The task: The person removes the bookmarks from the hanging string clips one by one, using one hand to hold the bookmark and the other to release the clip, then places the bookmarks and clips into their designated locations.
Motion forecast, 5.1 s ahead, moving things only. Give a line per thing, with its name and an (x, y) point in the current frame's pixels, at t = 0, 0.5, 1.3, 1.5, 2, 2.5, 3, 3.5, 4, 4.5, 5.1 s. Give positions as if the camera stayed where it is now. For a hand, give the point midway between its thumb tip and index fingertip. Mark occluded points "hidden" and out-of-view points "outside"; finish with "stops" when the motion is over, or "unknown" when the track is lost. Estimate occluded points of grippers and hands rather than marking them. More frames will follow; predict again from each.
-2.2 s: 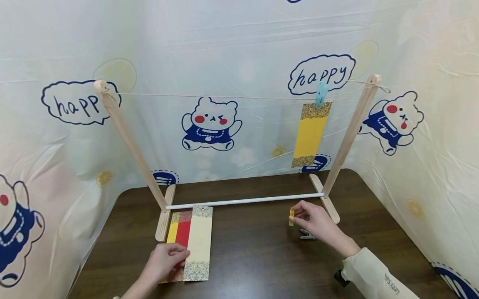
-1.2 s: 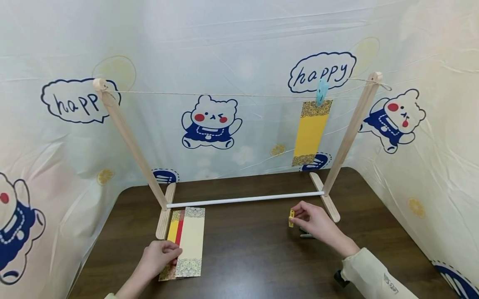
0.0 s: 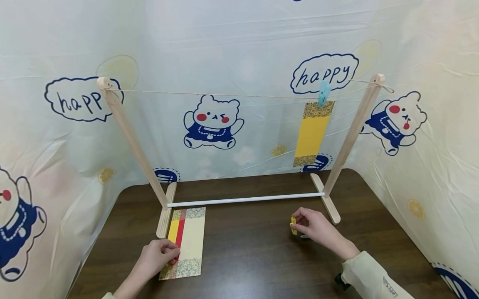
yellow clothespin: (293, 225) (291, 230) (291, 235) (292, 235) (293, 236) stops
left hand: (171, 254) (175, 244) (185, 234) (186, 233) (189, 230) (195, 224) (207, 213) (224, 205) (237, 195) (247, 186) (264, 171)
right hand: (285, 224) (281, 229) (281, 237) (281, 238) (282, 234) (283, 221) (286, 211) (294, 201) (302, 187) (308, 170) (317, 144)

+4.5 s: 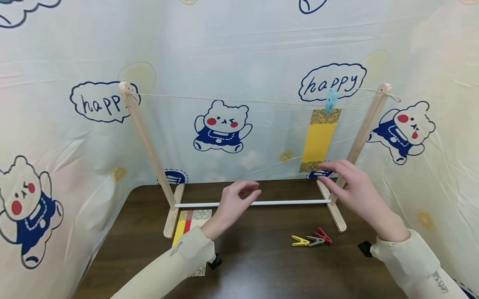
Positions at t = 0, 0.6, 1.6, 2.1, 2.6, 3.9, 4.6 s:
left hand: (254, 189) (271, 174) (291, 157) (296, 155) stops
right hand: (314, 175) (323, 149) (338, 108) (338, 96) (329, 94) (327, 95) (331, 94)

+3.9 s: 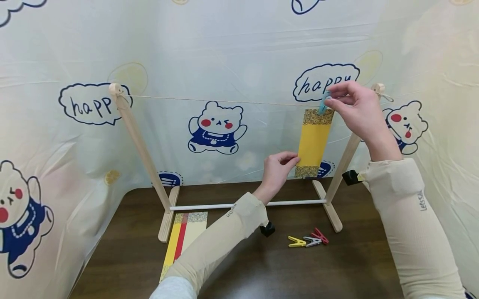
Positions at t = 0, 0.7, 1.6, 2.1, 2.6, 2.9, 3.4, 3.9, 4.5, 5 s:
yellow bookmark with patterned ends: (314, 144) (312, 145) (306, 148) (305, 151) (302, 153) (299, 156) (295, 162) (292, 170) (282, 180) (276, 188)
light blue clothespin: (325, 102) (326, 101) (329, 98) (338, 100) (336, 114) (333, 122) (325, 138) (321, 149) (320, 161) (315, 172)
left hand: (295, 157) (293, 157) (288, 161) (286, 163) (283, 166) (280, 168) (276, 175) (272, 183) (263, 194) (258, 201)
right hand: (321, 96) (325, 95) (333, 92) (341, 96) (339, 111) (335, 119) (327, 136) (323, 147) (321, 160) (316, 171)

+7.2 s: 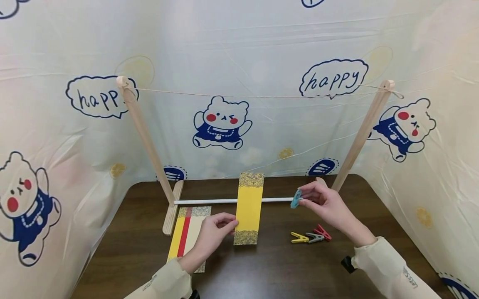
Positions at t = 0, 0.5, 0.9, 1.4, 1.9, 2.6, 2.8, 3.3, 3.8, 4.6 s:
yellow bookmark with patterned ends: (249, 208) (241, 215) (234, 219) (224, 224) (217, 232) (208, 240) (206, 240) (203, 240) stops
light blue clothespin: (296, 199) (296, 203) (296, 207) (296, 210) (296, 213) (295, 215) (296, 216) (295, 218) (296, 219) (299, 218)
left hand: (232, 223) (224, 228) (217, 232) (207, 236) (200, 243) (192, 248) (190, 249) (187, 249) (185, 247) (184, 240)
right hand: (293, 198) (292, 202) (292, 205) (293, 209) (291, 211) (290, 214) stops

